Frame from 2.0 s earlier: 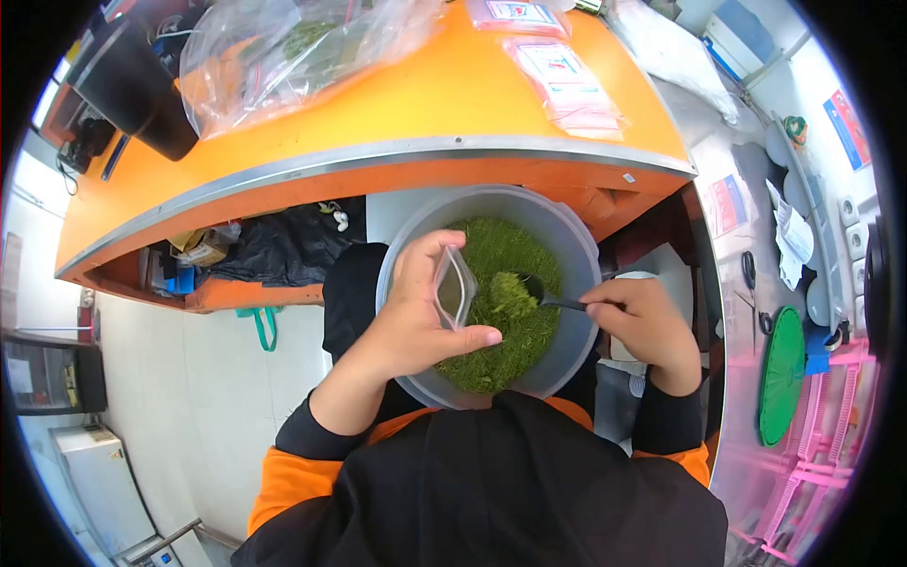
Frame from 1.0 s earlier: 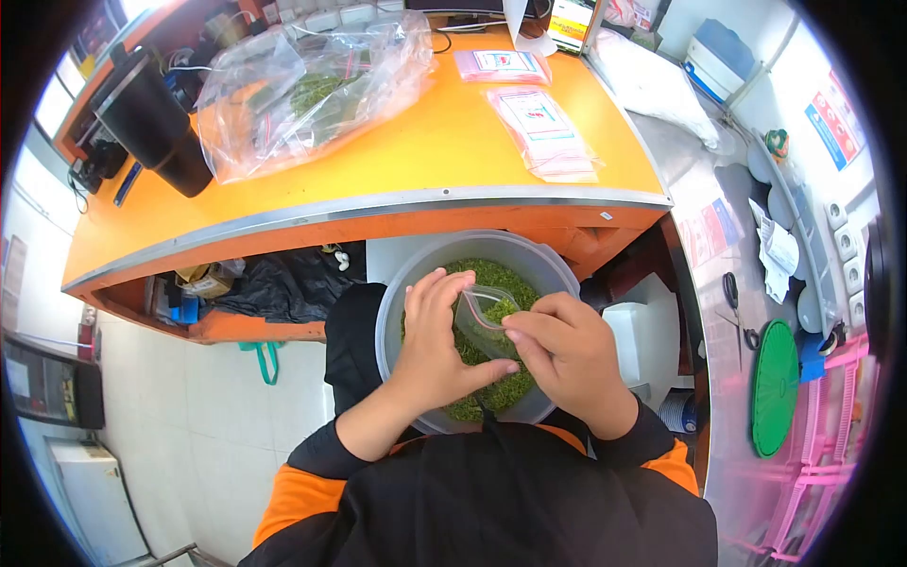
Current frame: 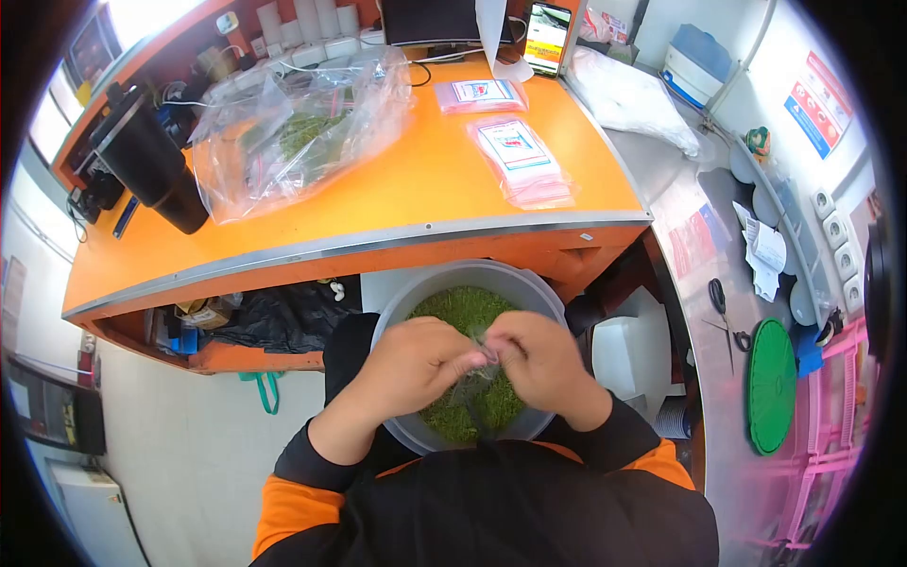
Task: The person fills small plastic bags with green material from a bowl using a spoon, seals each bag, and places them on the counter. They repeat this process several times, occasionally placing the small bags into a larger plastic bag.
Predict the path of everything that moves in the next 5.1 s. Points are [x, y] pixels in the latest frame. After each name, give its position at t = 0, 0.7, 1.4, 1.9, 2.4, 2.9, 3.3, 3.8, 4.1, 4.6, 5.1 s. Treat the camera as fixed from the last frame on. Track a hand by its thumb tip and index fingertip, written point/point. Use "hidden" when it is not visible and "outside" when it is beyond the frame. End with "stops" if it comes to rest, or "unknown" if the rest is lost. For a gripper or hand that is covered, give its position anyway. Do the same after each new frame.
black spoon: [472, 410] [472, 410] [472, 410] [472, 410] [472, 410] [472, 410] [472, 410] [472, 410] [449, 379] [453, 354] [498, 327]
small clear zip bag: hidden hidden [547, 194] [544, 202] [494, 369] [485, 372] [469, 362] [432, 375] [359, 349] [359, 360] [345, 354]
left hand: [481, 363]/[475, 358] [467, 358]/[462, 353] [242, 113]/[221, 106] [433, 303]/[416, 245] [477, 376]/[480, 361] [483, 400]/[472, 397] [460, 377]/[447, 377] [447, 414]/[464, 361] [383, 410]/[385, 311] [380, 416]/[379, 315] [372, 405]/[362, 305]
right hand: [495, 342]/[492, 331] [500, 326]/[499, 310] [560, 219]/[562, 209] [544, 214]/[564, 218] [488, 378]/[495, 359] [483, 391]/[487, 391] [474, 400]/[476, 396] [475, 403]/[474, 387] [472, 407]/[469, 393] [480, 386]/[478, 370] [527, 350]/[528, 342]

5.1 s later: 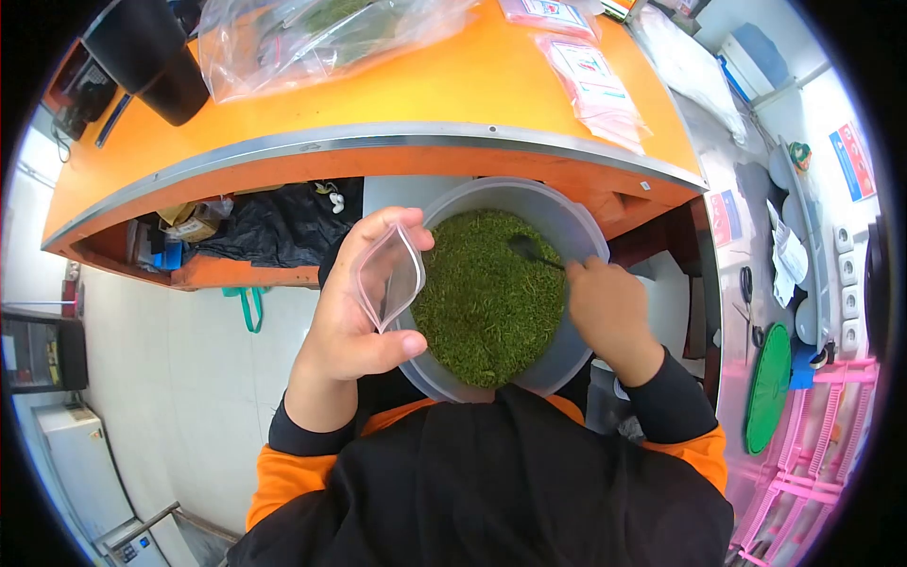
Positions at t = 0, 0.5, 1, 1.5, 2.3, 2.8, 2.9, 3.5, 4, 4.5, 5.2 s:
black spoon: [547, 262] [573, 312] [595, 278] [566, 372] [566, 372] [566, 372] [566, 372] [566, 372] [566, 372] [516, 330] [480, 300]
small clear zip bag: [388, 276] [482, 280] [517, 281] [535, 278] [537, 303] outside outside outside outside outside hidden
small clear zip bag: hidden hidden hidden hidden hidden [631, 129] [636, 136] [537, 304] [523, 286] [514, 334] [424, 275]
left hand: [419, 351]/[410, 211] [502, 339]/[495, 226] [536, 318]/[519, 246] [542, 311]/[522, 224] [544, 290]/[539, 282] outside [359, 5]/outside [520, 326]/[500, 314] [505, 296]/[483, 298] [528, 368]/[549, 310] [451, 332]/[451, 234]
right hand: [573, 294]/[572, 285] [621, 324]/[608, 317] [646, 311]/[642, 297] [558, 305]/[559, 288] [555, 285]/[558, 263] [630, 164]/[629, 154] [634, 169]/[633, 161] [549, 314]/[562, 303] [540, 323]/[543, 317] [533, 362]/[528, 349] [498, 334]/[503, 315]

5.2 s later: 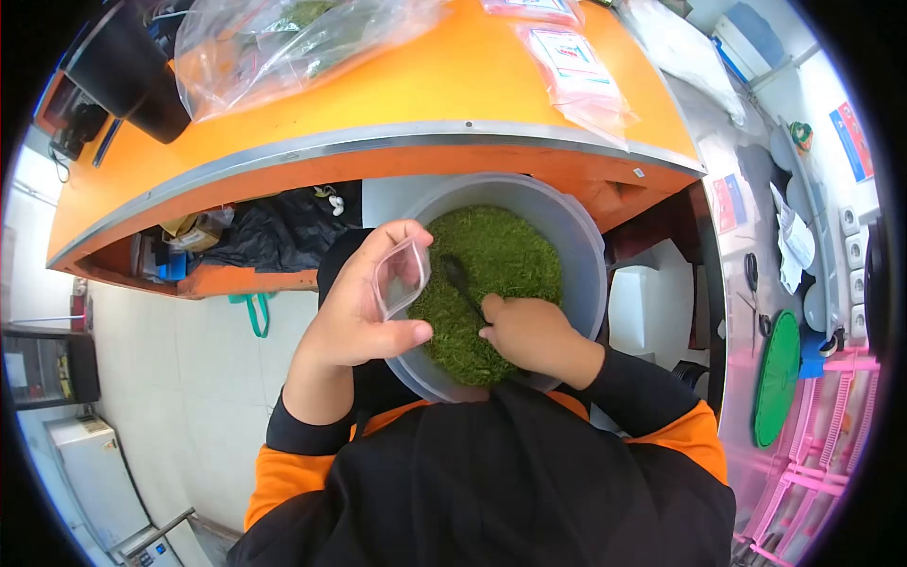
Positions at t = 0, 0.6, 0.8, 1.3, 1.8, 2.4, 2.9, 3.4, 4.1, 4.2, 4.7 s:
black spoon: [471, 299] [504, 329] [548, 293] [579, 246] [500, 348] stops
small clear zip bag: [400, 279] [423, 273] [446, 265] [489, 272] [493, 285] [524, 304] outside hidden hidden hidden hidden
small clear zip bag: hidden hidden hidden hidden hidden hidden [604, 116] [505, 272] [507, 298] [510, 292] [498, 311]
left hand: [427, 336]/[426, 236] [457, 322]/[437, 220] [483, 312]/[457, 216] [521, 311]/[490, 238] [525, 319]/[500, 202] [518, 292]/[516, 284] outside [505, 301]/[502, 269] [506, 310]/[493, 308] [505, 304]/[492, 301] [489, 302]/[474, 301]
right hand: [491, 333]/[496, 313] [551, 326]/[543, 321] [606, 303]/[595, 291] [634, 279]/[640, 267] [527, 304]/[525, 290] [539, 287]/[539, 273] [610, 153]/[618, 140] [525, 288]/[519, 267] [515, 305]/[522, 301] [516, 297]/[526, 294] [515, 330]/[514, 313]

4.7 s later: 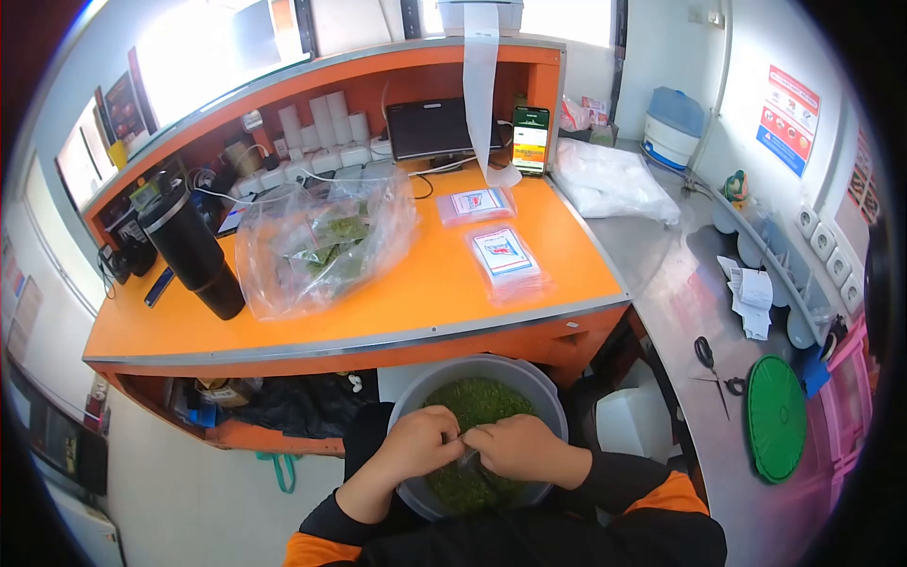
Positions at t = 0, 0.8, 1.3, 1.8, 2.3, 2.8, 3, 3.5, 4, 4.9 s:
black spoon: [485, 479] [485, 479] [456, 442] [465, 465] [515, 416] [514, 401] [506, 422] [487, 469] stops
small clear zip bag: [466, 447] [412, 433] [360, 439] [385, 435] [448, 426] [453, 422] [457, 423] [466, 431] [470, 435] hidden
left hand: [459, 441]/[449, 442] [404, 452]/[434, 415] [319, 437]/[385, 401] [403, 474]/[409, 405] [466, 447]/[448, 401] [476, 443]/[449, 401] [477, 436]/[451, 400] [467, 434]/[465, 422] [471, 434]/[468, 426] [445, 363]/[431, 316]
right hand: [481, 458]/[477, 446] [492, 436]/[488, 420] [484, 447]/[484, 441] [486, 462]/[495, 463] [542, 422]/[542, 415] [537, 411]/[540, 400] [472, 446]/[472, 433] [487, 426]/[485, 420] [479, 421]/[475, 412] [533, 326]/[535, 315]

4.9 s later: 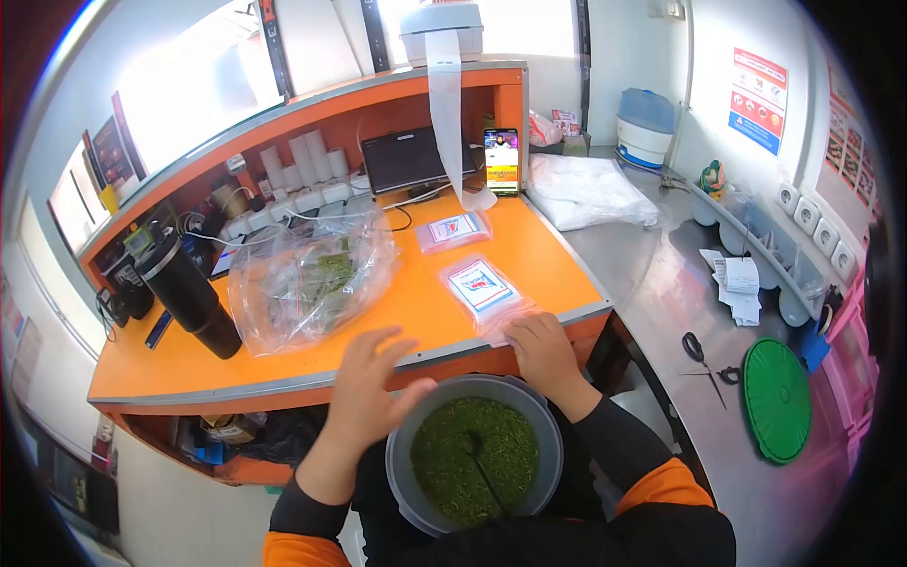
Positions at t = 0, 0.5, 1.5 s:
small clear zip bag: [506, 325] [474, 453] [454, 457]
left hand: [427, 385]/[409, 342] [469, 456]/[468, 443] [453, 471]/[442, 476]
right hand: [514, 342]/[514, 332] [474, 461]/[475, 456] [469, 475]/[468, 469]

